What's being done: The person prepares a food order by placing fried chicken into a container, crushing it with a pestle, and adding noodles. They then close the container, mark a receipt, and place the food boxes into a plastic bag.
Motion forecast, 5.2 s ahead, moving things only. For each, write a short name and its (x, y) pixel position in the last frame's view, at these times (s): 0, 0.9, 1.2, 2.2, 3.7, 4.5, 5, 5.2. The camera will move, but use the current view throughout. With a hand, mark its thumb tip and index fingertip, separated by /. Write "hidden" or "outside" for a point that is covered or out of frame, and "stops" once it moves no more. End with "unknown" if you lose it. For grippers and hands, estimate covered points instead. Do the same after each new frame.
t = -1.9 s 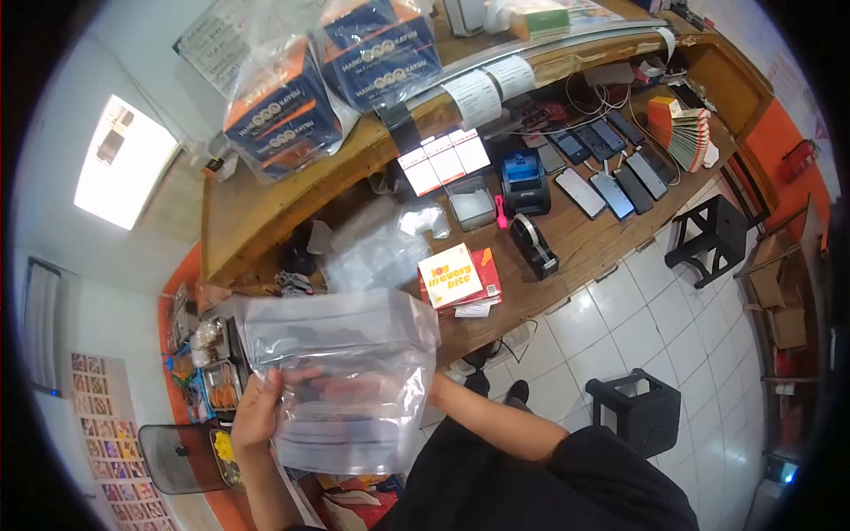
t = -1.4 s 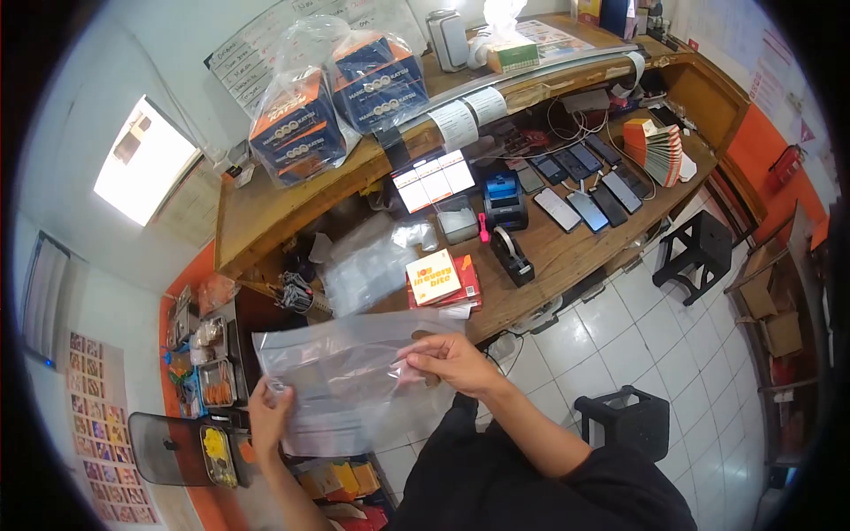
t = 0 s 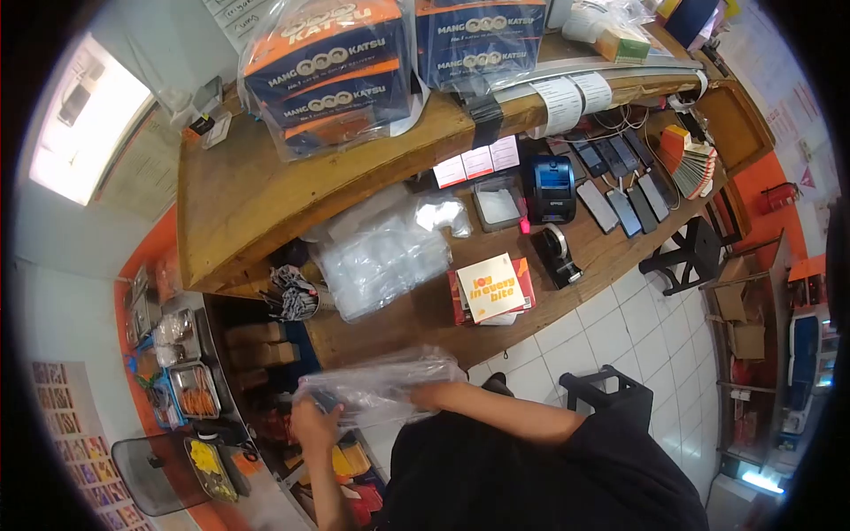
large clear plastic bag: (379, 386) (401, 370) (415, 361) (387, 358) (368, 353) (366, 370) (372, 364) (375, 365)
small white and yellow 'joy in every bite' box: (490, 287) (455, 220) (457, 210) stops
red food box with rooster logo: (522, 280) (481, 289) (475, 267) (387, 363) (413, 349) stops
red food box with rooster logo: (511, 311) (511, 311) (511, 311) (511, 311) (354, 385) (384, 370) stops
white paper receipt: (499, 320) (499, 320) (499, 320) (499, 320) (499, 320) (496, 340) (474, 289) (474, 285)
left hand: (334, 409)/(320, 398) (350, 397)/(353, 364) (369, 385)/(362, 345) (348, 403)/(338, 359) (336, 417)/(320, 372) (328, 416)/(310, 372) (328, 416)/(316, 371) (328, 413)/(317, 370)
right hand: (407, 402)/(411, 395) (481, 299)/(458, 240) (473, 301)/(460, 226) (389, 382)/(364, 358) (370, 408)/(328, 348) (511, 332)/(508, 312) (481, 318)/(483, 303) (486, 304)/(490, 293)

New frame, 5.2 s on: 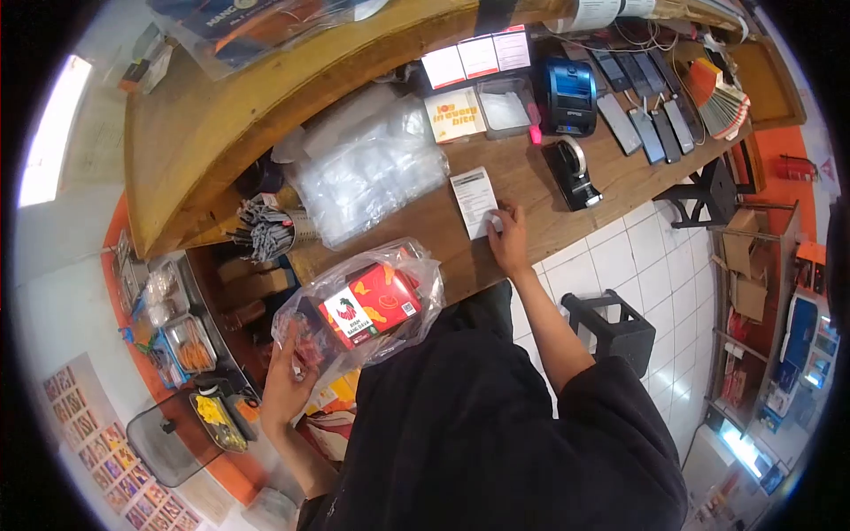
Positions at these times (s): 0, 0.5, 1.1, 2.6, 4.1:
large clear plastic bag: (359, 311) (357, 311) (356, 313) (379, 294) (379, 294)
small white and yellow 'joy in every bite' box: (454, 114) (454, 114) (446, 123) (365, 323) (365, 323)
white paper receipt: (475, 202) (474, 199) (492, 227) (584, 260) hidden
left hand: (312, 368)/(295, 320) (309, 369)/(290, 322) (308, 363)/(283, 314) (379, 218)/(382, 176) (425, 141)/(444, 121)
right hand: (490, 225)/(494, 212) (491, 187)/(490, 176) (447, 147)/(423, 111) (555, 247)/(552, 250) (515, 205)/(505, 198)

